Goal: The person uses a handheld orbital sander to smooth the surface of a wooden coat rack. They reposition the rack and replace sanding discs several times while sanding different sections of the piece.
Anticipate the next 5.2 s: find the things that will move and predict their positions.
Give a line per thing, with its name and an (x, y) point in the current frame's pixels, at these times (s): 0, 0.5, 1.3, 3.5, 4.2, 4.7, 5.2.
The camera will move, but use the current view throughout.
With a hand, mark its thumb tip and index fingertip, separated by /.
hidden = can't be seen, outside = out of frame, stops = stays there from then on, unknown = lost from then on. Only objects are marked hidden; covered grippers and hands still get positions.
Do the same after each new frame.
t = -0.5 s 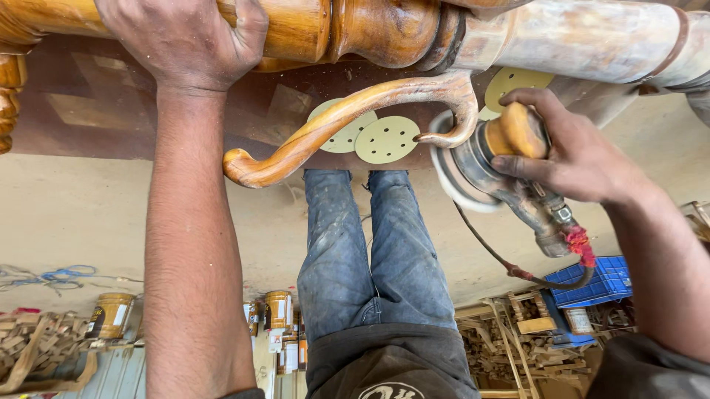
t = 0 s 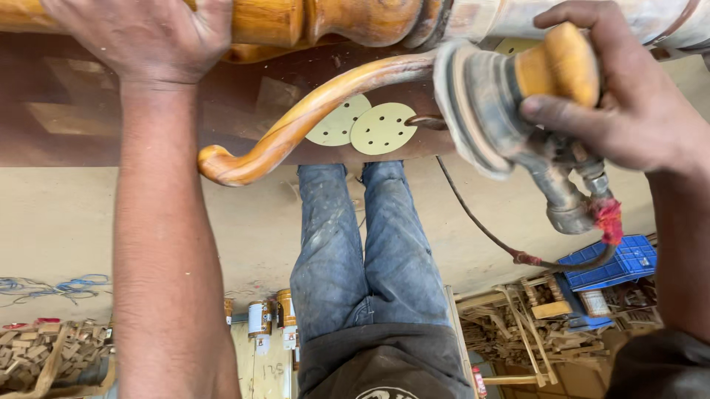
orbital sander with yellow grip: (519, 100) (423, 171) (483, 122) (440, 80) (453, 69) (605, 12) (491, 214)
right hand: (532, 115)/(555, 31) (408, 199)/(448, 174) (489, 141)/(508, 86) (457, 113)/(425, 140) (465, 115)/(495, 48) (559, 94)/outside (481, 222)/(523, 208)

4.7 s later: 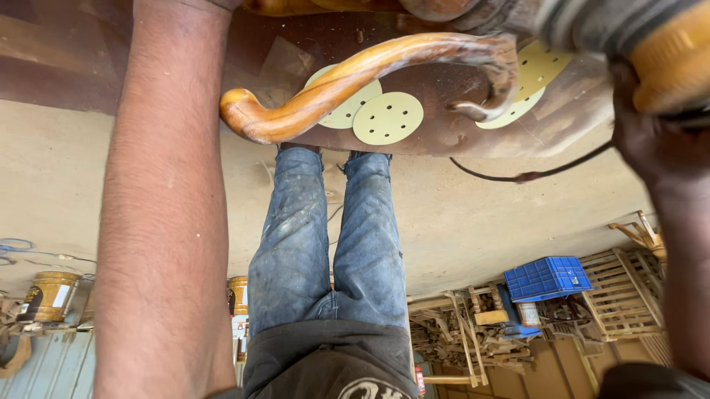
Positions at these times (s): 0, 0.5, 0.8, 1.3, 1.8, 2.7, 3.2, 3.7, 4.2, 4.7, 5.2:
orbital sander with yellow grip: (649, 33) (474, 221) (436, 273) (615, 364) outside (572, 386) outside outside outside outside (541, 388)
right hand: (586, 107)/outside (464, 227)/(505, 219) (423, 275)/(465, 266) (562, 353)/(626, 379) outside outside/(587, 386) outside outside outside outside (514, 396)/outside

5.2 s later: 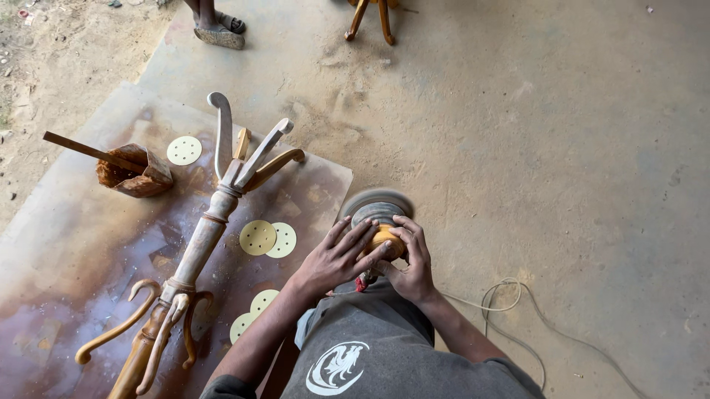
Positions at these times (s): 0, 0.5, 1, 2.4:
orbital sander with yellow grip: (378, 227) (395, 212) (601, 153) (299, 235)
left hand: (366, 265)/(390, 244) (382, 248)/(404, 224) (329, 264)/(315, 243) (273, 352)/(268, 350)
right hand: (370, 262)/(390, 228) (382, 235)/(411, 207) (570, 156)/(632, 160) (300, 247)/(327, 211)

